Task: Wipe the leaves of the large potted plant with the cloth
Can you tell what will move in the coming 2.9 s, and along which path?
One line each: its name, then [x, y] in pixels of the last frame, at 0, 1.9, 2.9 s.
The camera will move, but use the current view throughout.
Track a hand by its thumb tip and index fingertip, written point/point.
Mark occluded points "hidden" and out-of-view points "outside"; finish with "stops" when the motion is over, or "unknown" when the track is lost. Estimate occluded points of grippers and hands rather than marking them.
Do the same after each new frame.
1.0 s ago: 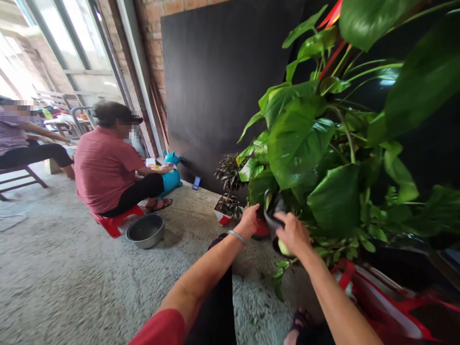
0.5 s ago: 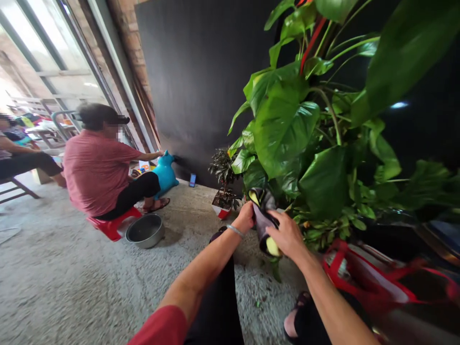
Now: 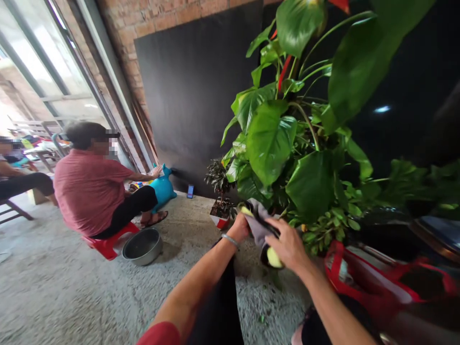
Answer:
gray and yellow cloth: [262, 231] [331, 177] hidden
left hand: [256, 207]/[257, 208] [253, 179]/[255, 173] [268, 180]/[265, 181]
right hand: [270, 232]/[263, 218] [343, 186]/[340, 162] unknown

